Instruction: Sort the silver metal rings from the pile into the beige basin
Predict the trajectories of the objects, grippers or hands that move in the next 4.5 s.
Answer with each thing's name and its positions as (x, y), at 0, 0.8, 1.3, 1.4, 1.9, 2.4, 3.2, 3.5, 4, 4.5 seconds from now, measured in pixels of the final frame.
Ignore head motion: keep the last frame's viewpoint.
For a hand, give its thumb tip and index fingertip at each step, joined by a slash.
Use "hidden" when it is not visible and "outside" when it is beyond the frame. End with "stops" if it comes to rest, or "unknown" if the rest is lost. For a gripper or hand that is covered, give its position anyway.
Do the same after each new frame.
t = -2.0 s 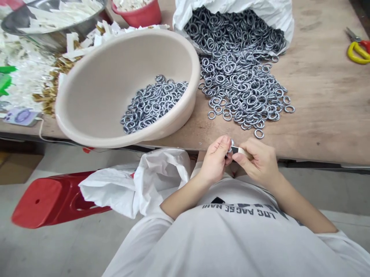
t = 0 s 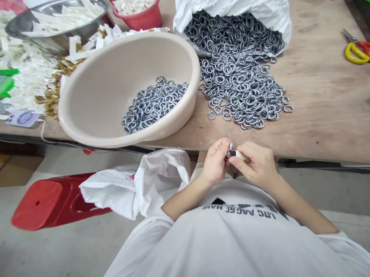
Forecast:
small knife with cream handle: (238, 155) (215, 119) (214, 124) (218, 125) (241, 136) (239, 134) (236, 126) (226, 116) (231, 132) (238, 142)
handful of silver rings: (227, 155) (204, 153) (192, 155) (191, 146) (217, 147) (222, 160) (217, 160) (204, 156) (201, 153) (207, 155)
silver metal ring: (230, 145) (207, 148) hidden hidden hidden hidden hidden hidden hidden hidden
silver metal ring: (212, 115) (209, 116) (214, 123) (216, 125) (225, 137) (228, 146) (220, 148) (206, 141) hidden hidden
left hand: (228, 137)/(228, 153) (204, 138)/(211, 140) (197, 137)/(197, 141) (204, 138)/(202, 141) (226, 141)/(227, 148) (226, 140)/(228, 153) (222, 144)/(223, 161) (211, 140)/(216, 134) (205, 135)/(203, 145) (221, 138)/(224, 148)
right hand: (231, 159)/(242, 164) (215, 122)/(215, 115) (217, 123)/(217, 122) (224, 124)/(223, 125) (229, 133)/(230, 143) (230, 136)/(229, 139) (228, 128)/(232, 126) (229, 117)/(231, 114) (228, 136)/(233, 137) (225, 147)/(224, 137)

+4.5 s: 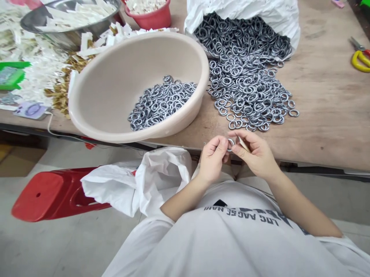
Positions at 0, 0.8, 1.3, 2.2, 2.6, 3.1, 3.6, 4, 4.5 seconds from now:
small knife with cream handle: (243, 144) (233, 152) (239, 150) (232, 153) (232, 150) (234, 124) (238, 143) (246, 144) (245, 147)
handful of silver rings: (212, 155) (223, 160) (223, 160) (220, 161) (221, 166) (210, 159) (221, 157) (225, 162) (228, 160)
silver metal ring: (230, 144) (227, 144) (226, 148) (223, 147) (219, 148) (215, 149) hidden hidden hidden
silver metal ring: hidden hidden hidden hidden hidden hidden (223, 141) (235, 143) hidden
left hand: (227, 139)/(229, 149) (225, 135)/(226, 150) (226, 139)/(226, 155) (222, 139)/(224, 154) (223, 145)/(223, 159) (214, 141)/(219, 139) (227, 138)/(229, 143) (232, 142)/(233, 150) (227, 141)/(234, 152)
right hand: (230, 148)/(229, 138) (226, 157)/(235, 159) (234, 151)/(242, 157) (225, 155)/(235, 163) (222, 152)/(230, 149) (233, 126)/(233, 127) (228, 146)/(230, 141) (231, 149)/(229, 141) (231, 149)/(230, 148)

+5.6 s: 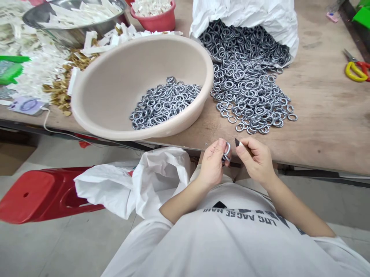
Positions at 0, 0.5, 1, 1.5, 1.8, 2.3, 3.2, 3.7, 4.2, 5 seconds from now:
small knife with cream handle: (240, 144) (234, 155) (248, 141) (238, 135) (241, 132) (251, 140) (245, 147) (243, 146) (240, 151) (240, 157)
handful of silver rings: (224, 157) (224, 159) (227, 161) (221, 160) (217, 156) (231, 157) (232, 162) (229, 159) (229, 161) (227, 161)
left hand: (223, 139)/(226, 154) (222, 138)/(226, 154) (228, 144)/(228, 162) (224, 142)/(228, 150) (219, 139)/(223, 144) (232, 143)/(234, 147) (235, 147)/(237, 154) (232, 143)/(232, 155) stops
right hand: (236, 148)/(236, 152) (229, 158)/(233, 164) (242, 146)/(244, 154) (237, 139)/(237, 132) (242, 135)/(239, 133) (242, 140)/(242, 144) (235, 149)/(234, 147) (240, 150)/(237, 147) (236, 154)/(238, 157) (233, 160)/(236, 160)

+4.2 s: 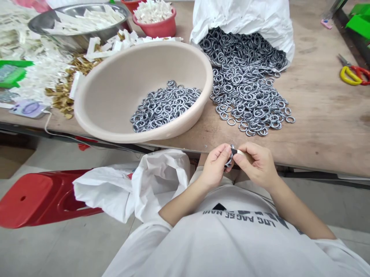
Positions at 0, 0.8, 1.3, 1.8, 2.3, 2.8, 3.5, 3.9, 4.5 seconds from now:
right hand: (235, 156)/(237, 159) (232, 162)/(235, 162) (231, 164)/(234, 162) (234, 162)/(229, 144) (235, 159)/(233, 152) (233, 159)/(234, 158) stops

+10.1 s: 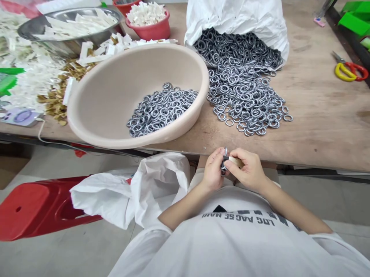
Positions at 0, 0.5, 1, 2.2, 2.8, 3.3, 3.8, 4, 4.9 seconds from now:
small knife with cream handle: (231, 159) (230, 160) (241, 149) (242, 156) (244, 157) (251, 153) (265, 129) (258, 132) (247, 135)
handful of silver rings: (223, 168) (223, 169) (229, 167) (231, 164) (233, 165) (235, 168) (233, 137) (233, 140) (232, 146)
silver metal ring: (225, 152) (224, 152) (232, 156) (233, 151) (237, 151) (241, 152) (236, 127) (237, 130) (238, 135)
left hand: (226, 150)/(225, 158) (225, 151)/(224, 159) (230, 151)/(232, 162) (234, 146)/(233, 158) (237, 148)/(234, 159) (241, 150)/(238, 162) (239, 123)/(234, 133) (239, 125)/(235, 134) (243, 135)/(237, 143)
right hand: (226, 163)/(228, 163) (225, 163)/(227, 162) (235, 154)/(235, 148) (237, 160)/(245, 165) (238, 160)/(253, 168) (240, 157)/(239, 151) (256, 129)/(258, 133) (250, 132)/(251, 136) (245, 134)/(247, 141)

